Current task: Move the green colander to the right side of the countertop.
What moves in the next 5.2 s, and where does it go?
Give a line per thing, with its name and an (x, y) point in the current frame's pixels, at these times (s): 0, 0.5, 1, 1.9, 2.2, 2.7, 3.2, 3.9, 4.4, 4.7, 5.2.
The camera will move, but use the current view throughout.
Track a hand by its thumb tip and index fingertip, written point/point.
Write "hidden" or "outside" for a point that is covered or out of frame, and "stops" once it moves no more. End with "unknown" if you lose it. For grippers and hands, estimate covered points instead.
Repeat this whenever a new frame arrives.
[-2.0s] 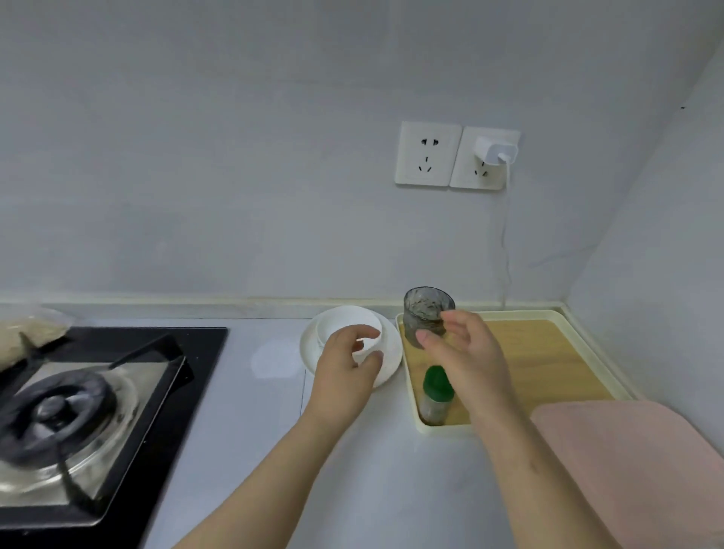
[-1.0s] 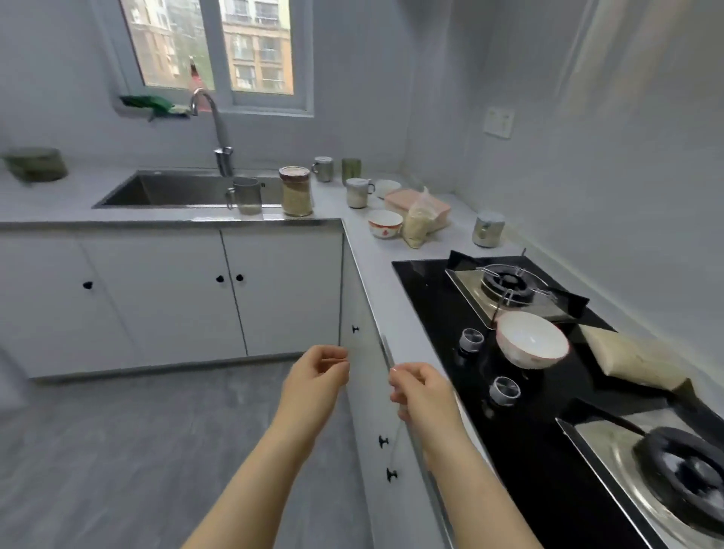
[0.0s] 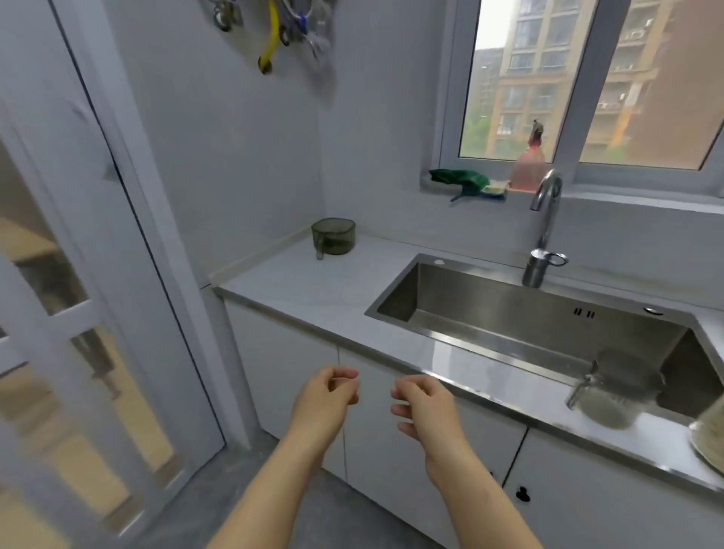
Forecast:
green lidded container with handle: (334, 235) (334, 235) (334, 235) (332, 232) (333, 233) (337, 224) (342, 233) (372, 311) outside hidden hidden
left hand: (354, 378)/(360, 374) (312, 280)/(316, 276) (312, 240)/(316, 238) (316, 219)/(322, 221) (318, 220)/(324, 220) (323, 209)/(327, 213) (332, 214)/(333, 222) (374, 277)/(358, 283) outside unknown
right hand: (398, 382)/(392, 382) (342, 281)/(338, 281) (339, 245)/(337, 245) (344, 225)/(352, 232) (345, 225)/(345, 231) (350, 216)/(351, 221) (356, 227)/(356, 235) (398, 321)/(402, 333) outside unknown

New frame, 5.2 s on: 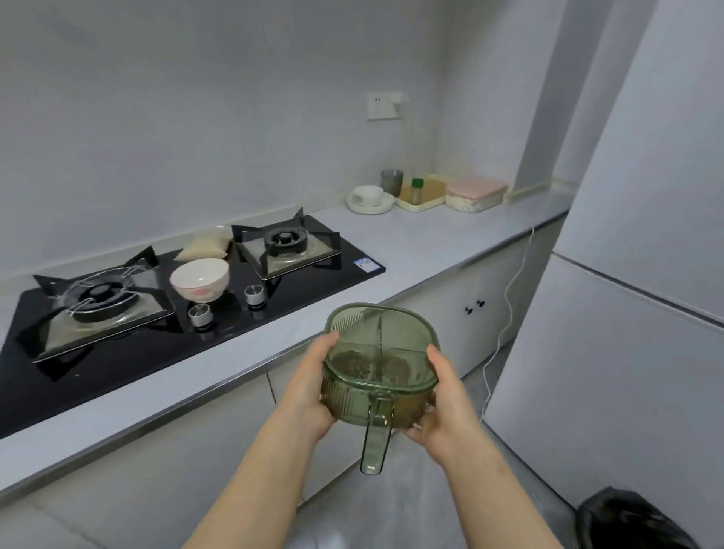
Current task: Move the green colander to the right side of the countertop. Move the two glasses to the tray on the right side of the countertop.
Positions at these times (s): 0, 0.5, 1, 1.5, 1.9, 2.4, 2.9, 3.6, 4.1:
green lidded container with handle: (380, 364) (458, 238) (436, 195) (447, 193) (449, 192) (446, 192) (447, 190) (454, 176) hidden
left hand: (348, 332)/(356, 349) (432, 226)/(443, 236) (419, 190)/(425, 195) (431, 195)/(437, 200) (434, 196)/(436, 206) (435, 195)/(424, 209) (436, 191)/(420, 205) (403, 179)/(406, 176) (333, 230)/(331, 223)
right hand: (420, 349)/(399, 359) (478, 237)/(470, 244) (454, 197)/(449, 203) (461, 193)/(458, 197) (462, 194)/(459, 194) (461, 195)/(462, 196) (458, 194)/(458, 197) (416, 180)/(413, 178) (339, 228)/(338, 227)

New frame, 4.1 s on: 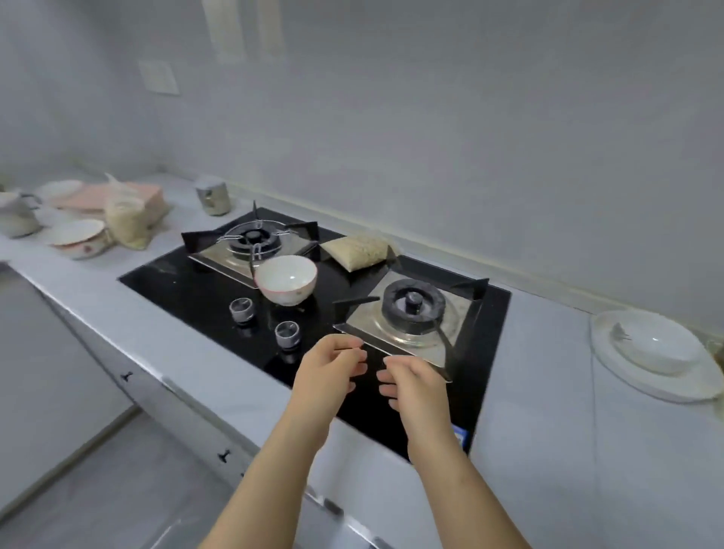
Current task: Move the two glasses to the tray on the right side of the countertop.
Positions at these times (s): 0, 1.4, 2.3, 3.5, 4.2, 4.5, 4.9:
left hand: (357, 354)/(366, 343) outside outside outside outside outside outside
right hand: (385, 360)/(376, 357) outside outside outside outside outside outside

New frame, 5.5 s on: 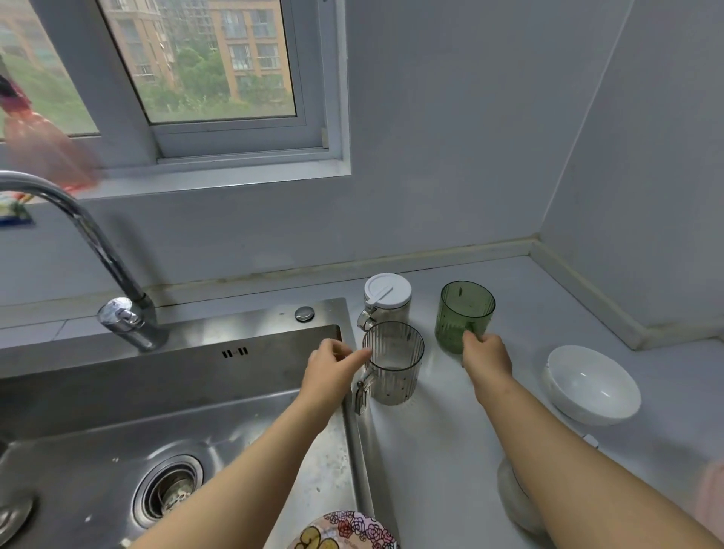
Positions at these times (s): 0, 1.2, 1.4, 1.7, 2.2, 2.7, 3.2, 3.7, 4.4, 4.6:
clear gray ribbed mug: (393, 362) (325, 444) hidden hidden hidden hidden hidden hidden hidden hidden
green ribbed mug: (464, 317) (608, 459) outside hidden hidden hidden hidden hidden hidden hidden
left hand: (369, 346)/(353, 355) (349, 344)/(345, 386) outside unknown
right hand: (468, 333)/(465, 341) (672, 539)/outside unknown

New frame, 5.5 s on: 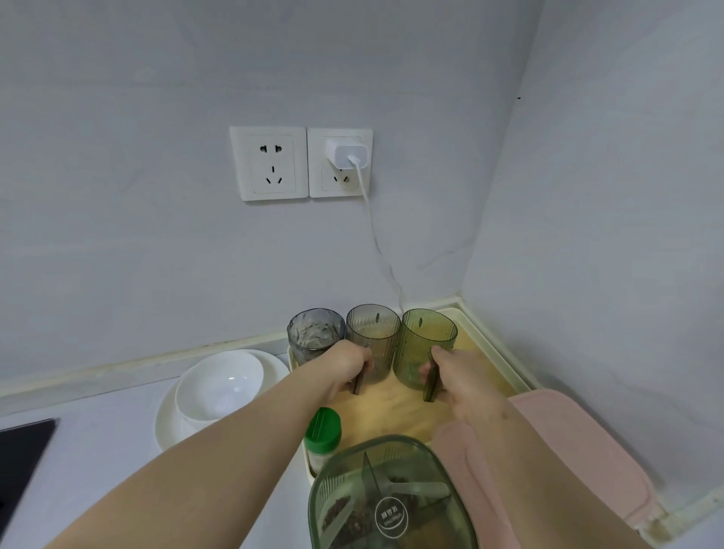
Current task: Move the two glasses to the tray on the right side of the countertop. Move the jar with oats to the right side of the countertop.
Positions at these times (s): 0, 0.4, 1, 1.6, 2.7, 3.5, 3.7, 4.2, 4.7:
green ribbed mug: (424, 346) (422, 330) (415, 317) (416, 316) hidden hidden hidden hidden hidden
left hand: (361, 357)/(371, 368) (369, 346)/(371, 354) (369, 338)/(364, 346) (371, 335)/(372, 353) outside unknown
right hand: (436, 348)/(425, 362) (418, 338)/(410, 351) (410, 323)/(405, 335) (407, 322)/(401, 337) outside unknown

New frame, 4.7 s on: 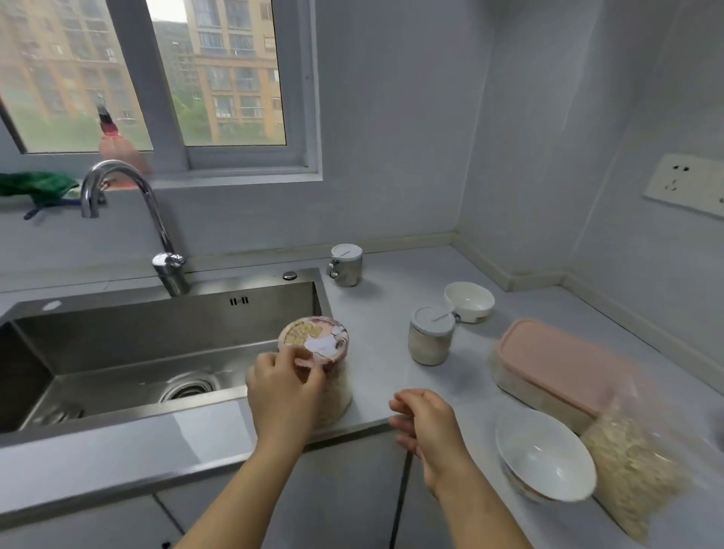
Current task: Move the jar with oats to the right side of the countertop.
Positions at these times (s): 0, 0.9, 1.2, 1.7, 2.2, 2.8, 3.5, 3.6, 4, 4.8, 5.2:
oat jar with cartoon lid: (318, 368) (363, 361) (379, 354) (379, 358) (380, 356) (397, 346) outside outside hidden hidden hidden
left hand: (312, 363)/(308, 354) (385, 363)/(346, 313) (400, 368)/(368, 315) (387, 384)/(369, 327) (390, 382)/(365, 330) (402, 378)/(391, 321) outside outside unknown
right hand: (399, 395)/(391, 397) (389, 346)/(380, 343) (405, 337)/(400, 327) (401, 326)/(392, 321) (377, 362)/(391, 330) (385, 362)/(412, 315) outside outside unknown

